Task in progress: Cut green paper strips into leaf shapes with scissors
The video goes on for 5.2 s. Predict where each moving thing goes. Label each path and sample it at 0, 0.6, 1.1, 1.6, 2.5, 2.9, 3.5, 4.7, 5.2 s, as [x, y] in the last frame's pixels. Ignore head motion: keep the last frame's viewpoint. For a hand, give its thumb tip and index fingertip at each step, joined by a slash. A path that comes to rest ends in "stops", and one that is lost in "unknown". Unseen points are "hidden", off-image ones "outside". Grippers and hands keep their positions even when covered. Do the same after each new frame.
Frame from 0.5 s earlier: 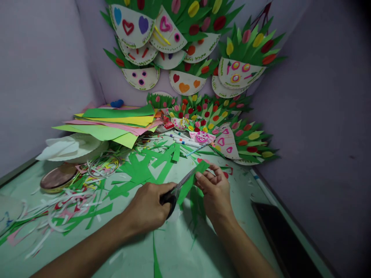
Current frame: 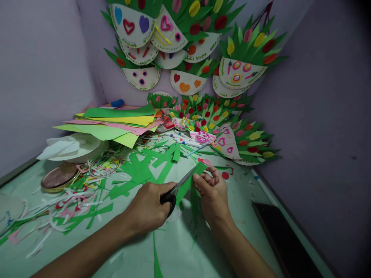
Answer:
black-handled scissors: [174, 190] [175, 189] [174, 189] [173, 190] [159, 169] [160, 172] [160, 176] [176, 191] [176, 190]
green paper leaf: [188, 181] [184, 187] [183, 189] [182, 192] [182, 204] [166, 191] [189, 178] [209, 166] [210, 166]
left hand: [168, 203]/[177, 205] [170, 202]/[176, 203] [166, 202]/[177, 201] [170, 203]/[178, 201] [171, 183]/[168, 170] unknown
right hand: [195, 174]/[207, 169] [190, 177]/[202, 170] [190, 177]/[201, 170] [192, 176]/[203, 169] [186, 183]/[193, 172] [172, 203]/[176, 181] [175, 187]/[185, 174] [195, 174]/[204, 161] [194, 174]/[204, 161]

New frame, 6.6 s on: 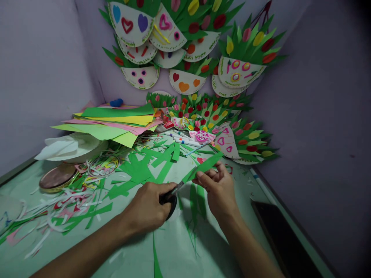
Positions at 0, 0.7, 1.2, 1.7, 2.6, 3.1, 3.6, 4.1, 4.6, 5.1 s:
green paper leaf: [203, 168] [199, 170] [198, 170] [194, 172] [191, 177] [191, 178] [187, 182] [188, 183] [186, 189] [187, 193]
right hand: [198, 171]/[208, 162] [193, 174]/[204, 163] [198, 170]/[209, 161] [194, 173]/[206, 163] [195, 173]/[207, 164] [195, 173]/[206, 164] [192, 176]/[202, 165] [196, 172]/[207, 163] stops

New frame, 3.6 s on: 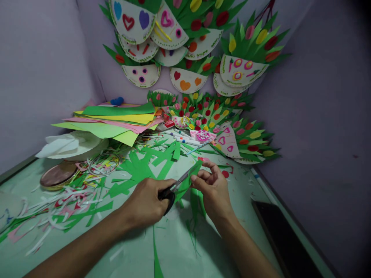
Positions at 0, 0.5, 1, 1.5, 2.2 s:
green paper leaf: [188, 181] [188, 182] [186, 188] [187, 192] [186, 193]
left hand: [170, 199]/[178, 199] [170, 200]/[179, 203] [168, 202]/[179, 201] [171, 201]/[181, 202] [177, 205]/[185, 206]

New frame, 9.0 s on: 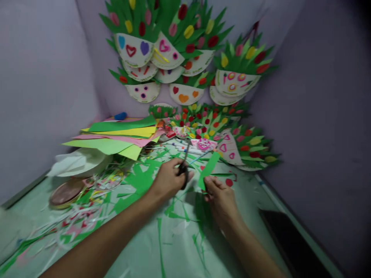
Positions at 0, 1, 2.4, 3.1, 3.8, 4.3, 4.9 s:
green paper strip: [209, 169] [220, 171] [213, 174] [214, 175] [212, 175] [210, 176] [209, 177]
right hand: [204, 177]/[207, 182] [206, 180]/[216, 175] [199, 186]/[208, 177] [199, 185]/[208, 178] [199, 185]/[209, 179] [205, 181]/[215, 174] [203, 183]/[214, 176]

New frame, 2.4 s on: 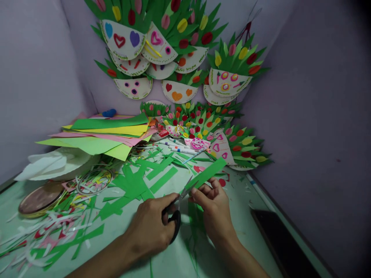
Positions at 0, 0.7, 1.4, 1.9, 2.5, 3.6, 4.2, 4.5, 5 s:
green paper strip: [205, 175] [206, 176] [204, 176] [202, 177] [201, 179] [198, 182] [196, 184] [197, 184] [195, 188]
left hand: [172, 217]/[179, 214] [172, 217]/[178, 214] [172, 216]/[179, 217] [173, 217]/[180, 215] [173, 218]/[178, 219] [173, 216]/[178, 220] [173, 218]/[181, 216] stops
right hand: [191, 188]/[200, 178] [191, 187]/[200, 179] [191, 187]/[201, 180] [197, 183]/[207, 175] [195, 184]/[206, 177] stops

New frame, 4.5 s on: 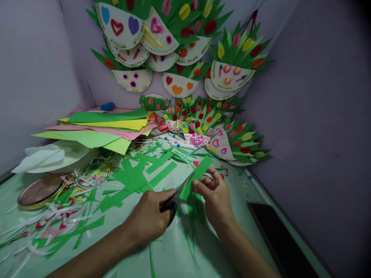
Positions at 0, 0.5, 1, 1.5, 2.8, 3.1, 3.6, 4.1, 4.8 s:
black-handled scissors: [173, 199] [174, 199] [175, 200] [174, 201] [174, 199] [175, 198] [174, 197] [175, 198] [152, 173]
green paper strip: [196, 178] [194, 182] [193, 184] [192, 184] [188, 190] [189, 193] [189, 193] [188, 196] [189, 203]
left hand: [173, 210]/[181, 213] [173, 211]/[180, 211] [174, 212]/[182, 212] [175, 213]/[184, 214] [173, 211]/[179, 214] [174, 211]/[183, 210] [173, 211]/[188, 201] [175, 212]/[190, 201] [168, 182]/[160, 171]
right hand: [194, 179]/[203, 170] [194, 179]/[204, 169] [193, 180]/[203, 170] [197, 176]/[208, 168] [191, 180]/[201, 171] [197, 176]/[206, 168] [196, 178]/[206, 169] [194, 180]/[204, 170] [190, 186]/[195, 173]

